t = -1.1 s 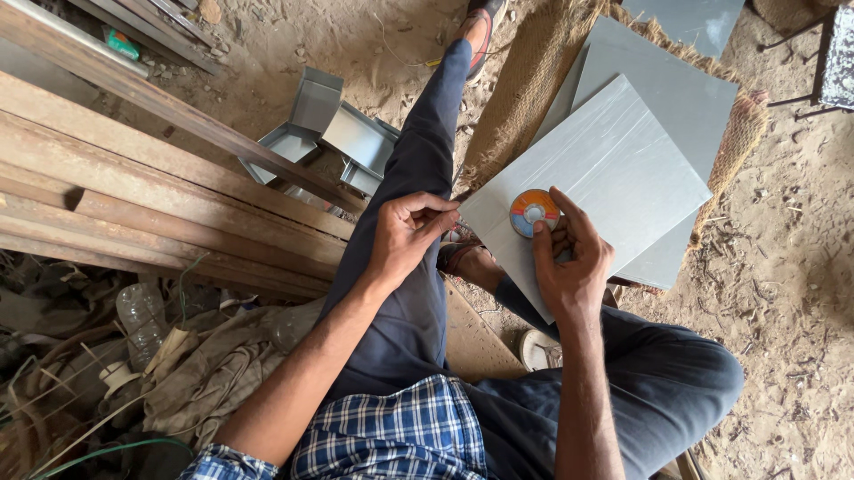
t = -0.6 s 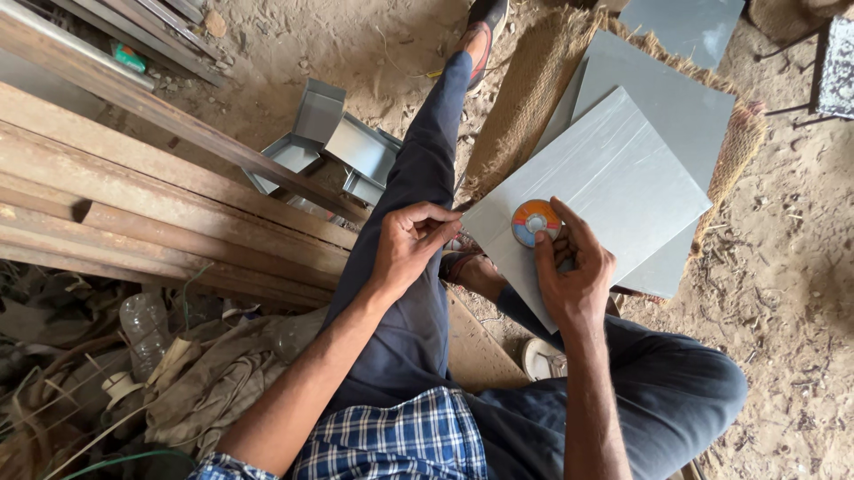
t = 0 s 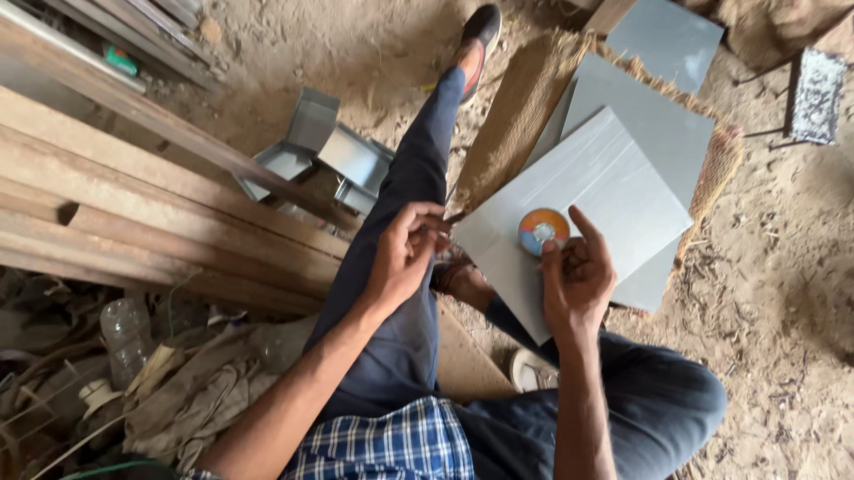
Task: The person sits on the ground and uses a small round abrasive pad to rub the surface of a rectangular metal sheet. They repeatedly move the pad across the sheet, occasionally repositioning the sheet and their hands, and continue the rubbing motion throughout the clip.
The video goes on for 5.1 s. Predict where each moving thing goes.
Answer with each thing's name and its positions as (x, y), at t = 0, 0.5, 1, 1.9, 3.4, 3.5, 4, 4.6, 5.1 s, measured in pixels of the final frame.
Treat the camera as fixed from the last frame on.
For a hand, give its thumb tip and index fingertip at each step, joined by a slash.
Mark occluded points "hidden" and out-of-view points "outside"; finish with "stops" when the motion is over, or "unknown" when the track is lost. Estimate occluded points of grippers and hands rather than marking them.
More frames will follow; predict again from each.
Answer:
round orange and blue abrasive disc: (543, 232) (536, 235) (517, 227) (543, 220) (489, 217) (488, 210) (474, 200) (509, 228) (482, 205)
rectangular scratched silver metal sheet: (580, 213) (578, 213) (574, 200) (547, 186) (570, 192) (572, 190) (576, 202) stops
left hand: (435, 236)/(444, 219) (485, 238)/(473, 221) (481, 233)/(466, 220) (472, 235)/(460, 215) (479, 236)/(470, 222) (480, 234)/(469, 222) (482, 240)/(472, 224) stops
right hand: (547, 248)/(573, 214) (542, 247)/(562, 216) (523, 246)/(538, 213) (543, 226)/(561, 201) (499, 229)/(503, 221) (497, 224)/(500, 216) (480, 216)/(483, 205) (516, 243)/(519, 228) (490, 215)/(494, 208)

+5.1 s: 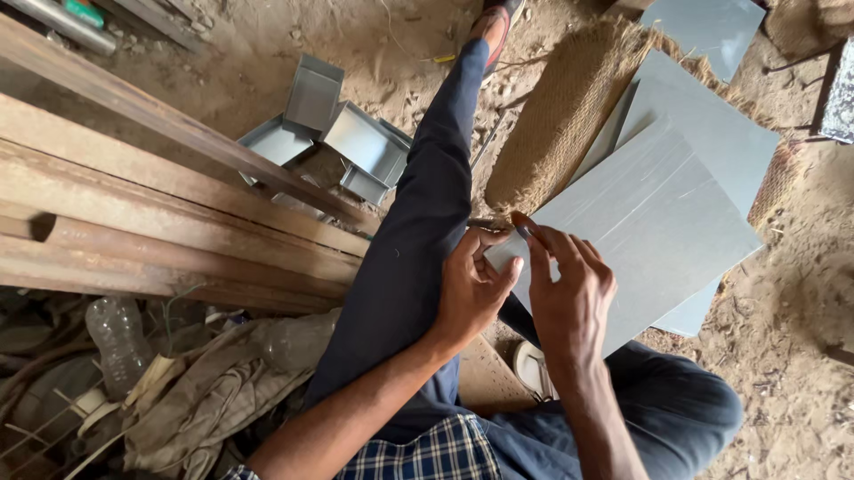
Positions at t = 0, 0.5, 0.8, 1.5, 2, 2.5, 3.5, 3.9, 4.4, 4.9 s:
round orange and blue abrasive disc: (523, 227) (572, 270) (557, 264) (525, 224) (562, 263) (532, 236) (632, 335) (629, 326) (626, 308) (576, 421)
rectangular scratched silver metal sheet: (630, 233) (630, 250) (626, 239) (633, 246) (630, 239) (632, 233) (682, 263) (682, 277) (680, 275) (677, 267)
left hand: (521, 259)/(508, 240) (529, 275)/(516, 248) (527, 264)/(508, 245) (521, 262)/(504, 241) (523, 267)/(508, 241) (516, 259)/(502, 234) (574, 310)/(570, 315) (577, 312)/(575, 312) (577, 311)/(575, 311) (566, 310)/(562, 305)
right hand: (532, 240)/(536, 230) (578, 285)/(585, 270) (563, 278)/(568, 261) (531, 234)/(535, 222) (566, 276)/(575, 261) (534, 246)/(538, 233) (631, 335)/(644, 334) (636, 316)/(650, 302) (631, 299)/(646, 294) (573, 416)/(582, 399)

